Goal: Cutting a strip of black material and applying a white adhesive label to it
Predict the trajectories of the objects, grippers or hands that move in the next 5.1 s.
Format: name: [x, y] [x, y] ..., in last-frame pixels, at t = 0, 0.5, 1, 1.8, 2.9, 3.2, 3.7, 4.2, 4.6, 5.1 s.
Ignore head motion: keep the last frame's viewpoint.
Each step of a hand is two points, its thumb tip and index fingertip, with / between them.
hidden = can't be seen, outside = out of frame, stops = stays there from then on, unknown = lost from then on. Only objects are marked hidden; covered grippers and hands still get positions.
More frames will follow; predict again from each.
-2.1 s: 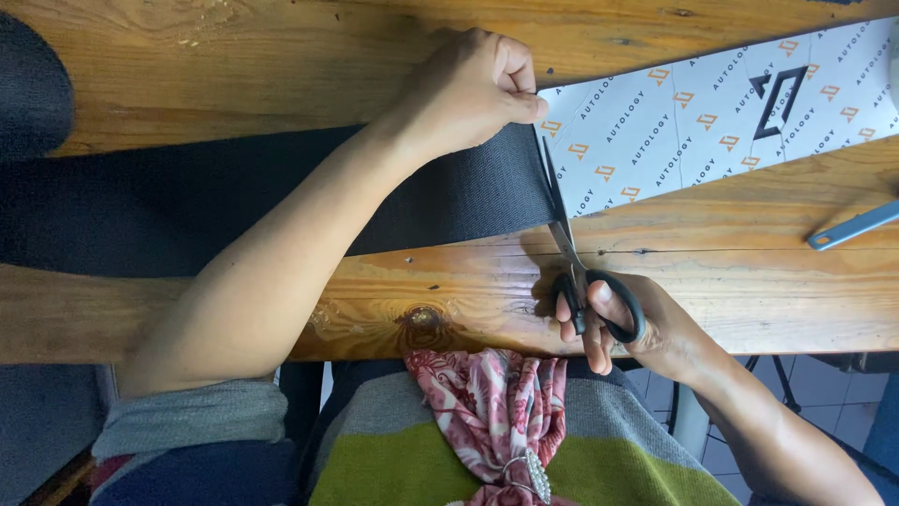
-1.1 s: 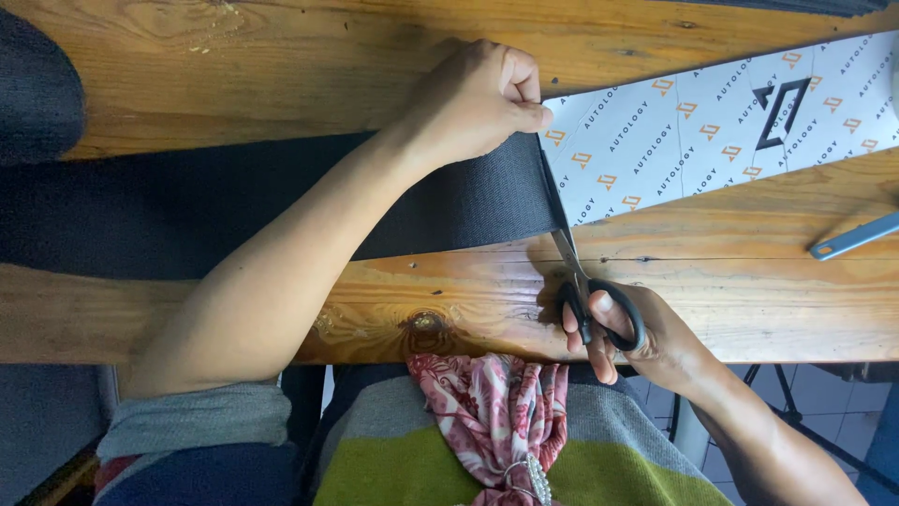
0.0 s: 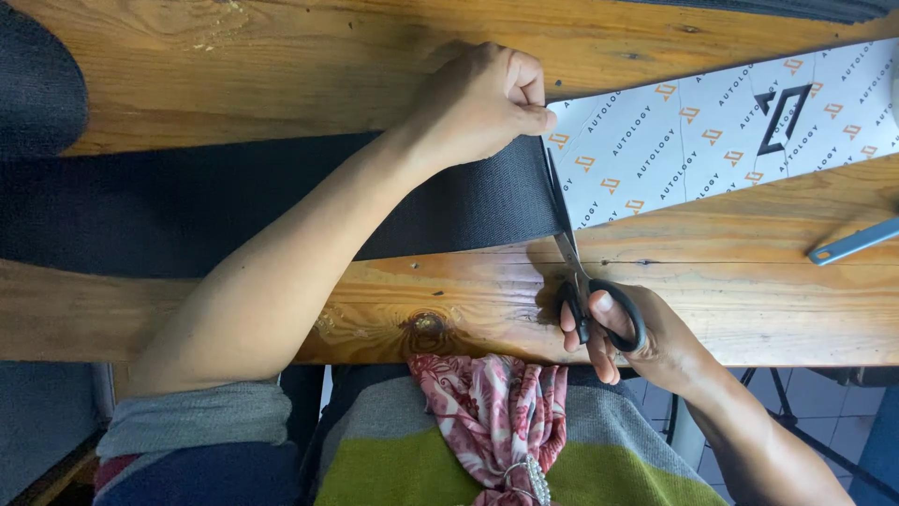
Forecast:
right hand: [598, 298]/[565, 332] [597, 298]/[566, 333] [595, 293]/[563, 329] [590, 293]/[563, 326] [594, 291]/[568, 327] [595, 284]/[561, 324] [589, 284]/[564, 330] stops

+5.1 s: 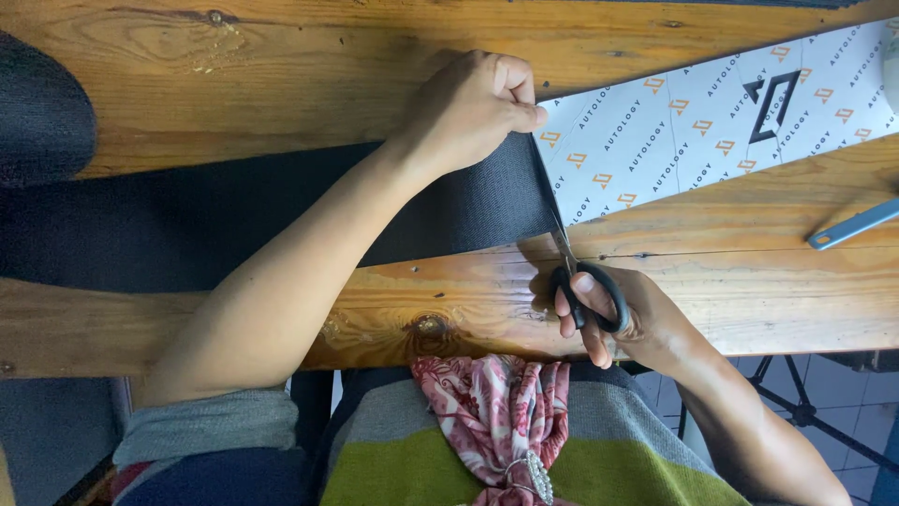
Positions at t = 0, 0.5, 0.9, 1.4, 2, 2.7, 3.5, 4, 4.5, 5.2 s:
long black material strip: [260, 218] [256, 218] [257, 222] [239, 224] [256, 236] [248, 232] stops
white Autology adhesive label: [718, 121] [720, 118] [722, 122] [728, 123] [742, 123] [749, 118] [759, 119] [747, 118] stops
left hand: [546, 117]/[514, 129] [546, 115]/[514, 128] [550, 115]/[515, 127] [547, 113]/[511, 124] [543, 121]/[519, 125] [534, 111]/[515, 117] [542, 96]/[514, 115] [529, 101]/[506, 114] stops

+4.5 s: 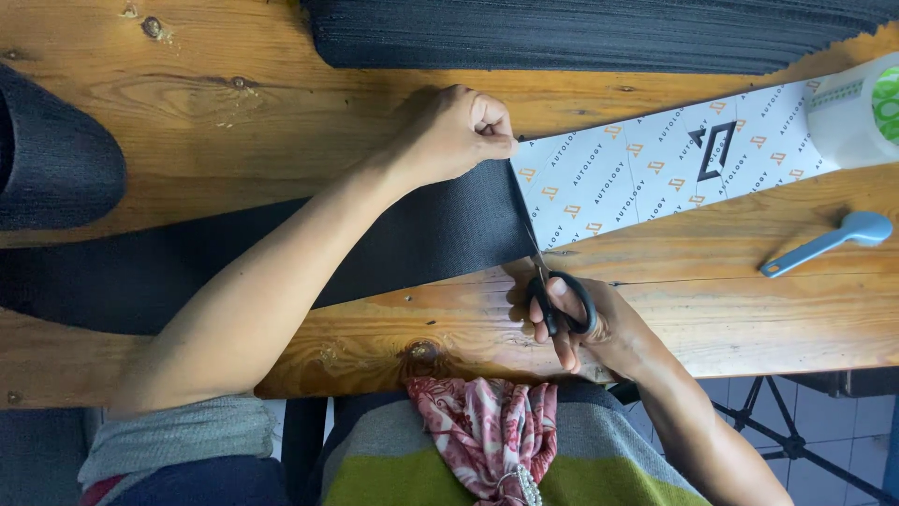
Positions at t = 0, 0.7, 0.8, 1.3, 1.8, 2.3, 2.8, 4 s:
left hand: [507, 147]/[488, 156] [506, 148]/[487, 156] [508, 148]/[488, 156] [513, 148]/[497, 159] [512, 148]/[504, 152] [507, 148]/[506, 146] stops

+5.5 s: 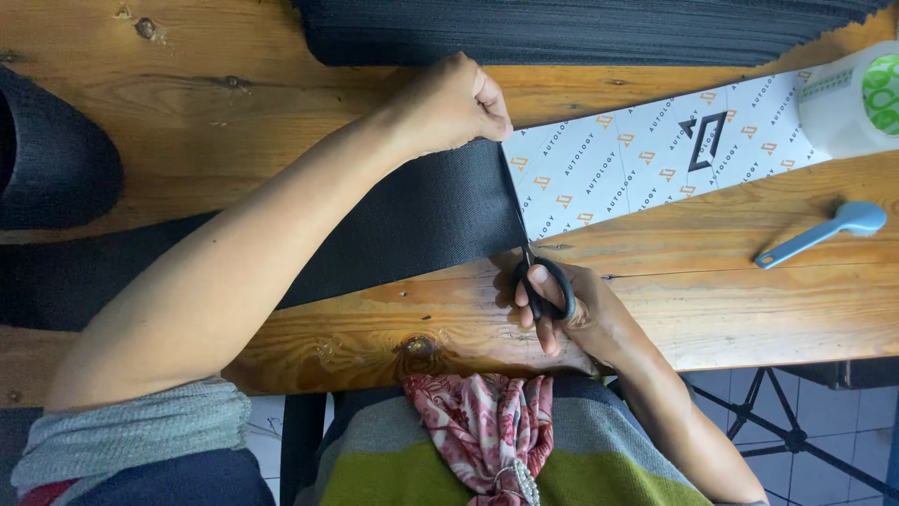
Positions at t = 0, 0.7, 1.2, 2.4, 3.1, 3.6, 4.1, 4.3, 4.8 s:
left hand: [505, 136]/[499, 139] [510, 134]/[499, 138] [507, 135]/[502, 142] [510, 122]/[492, 134] [502, 160]/[481, 169] [501, 155]/[495, 161] [504, 159]/[491, 165] stops

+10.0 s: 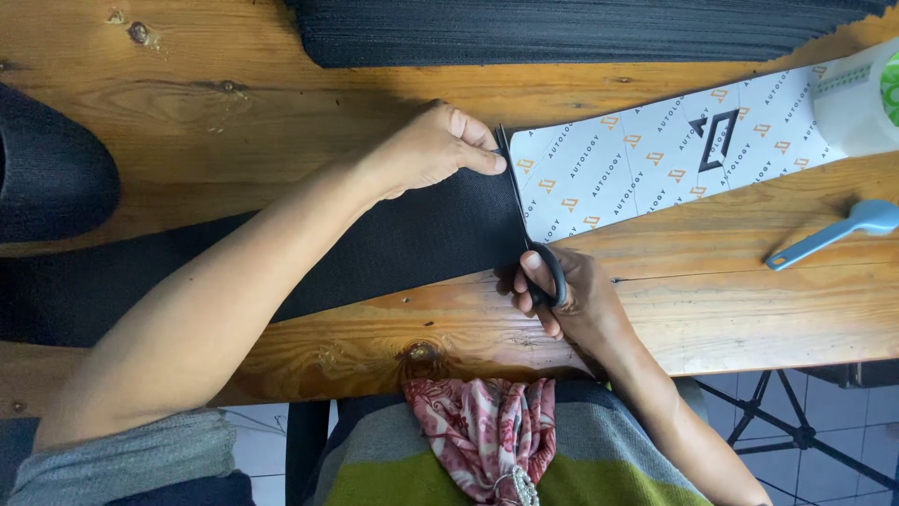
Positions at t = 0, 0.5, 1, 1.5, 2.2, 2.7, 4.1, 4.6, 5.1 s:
black-handled scissors: [527, 239] [526, 234] [528, 269] [640, 110] [572, 170] [563, 177] [591, 152] [604, 139] [573, 152]
long black material strip: [274, 266] [271, 265] [256, 256] [226, 244] [247, 308] [217, 283] [86, 227] [155, 176] [155, 176]
left hand: [505, 169]/[502, 172] [507, 173]/[500, 178] [481, 165]/[472, 172] [448, 126]/[448, 76] [489, 330]/[481, 207] [394, 235]/[385, 164] [300, 108]/outside [521, 162]/[498, 149] [508, 177]/[492, 169]
right hand: [523, 252]/[519, 287] [522, 248]/[517, 285] [526, 300]/[538, 323] [617, 179]/[609, 160] [565, 217]/[586, 187] [560, 217]/[590, 190] [569, 195]/[585, 173] [575, 179]/[595, 162] [587, 184]/[599, 157]

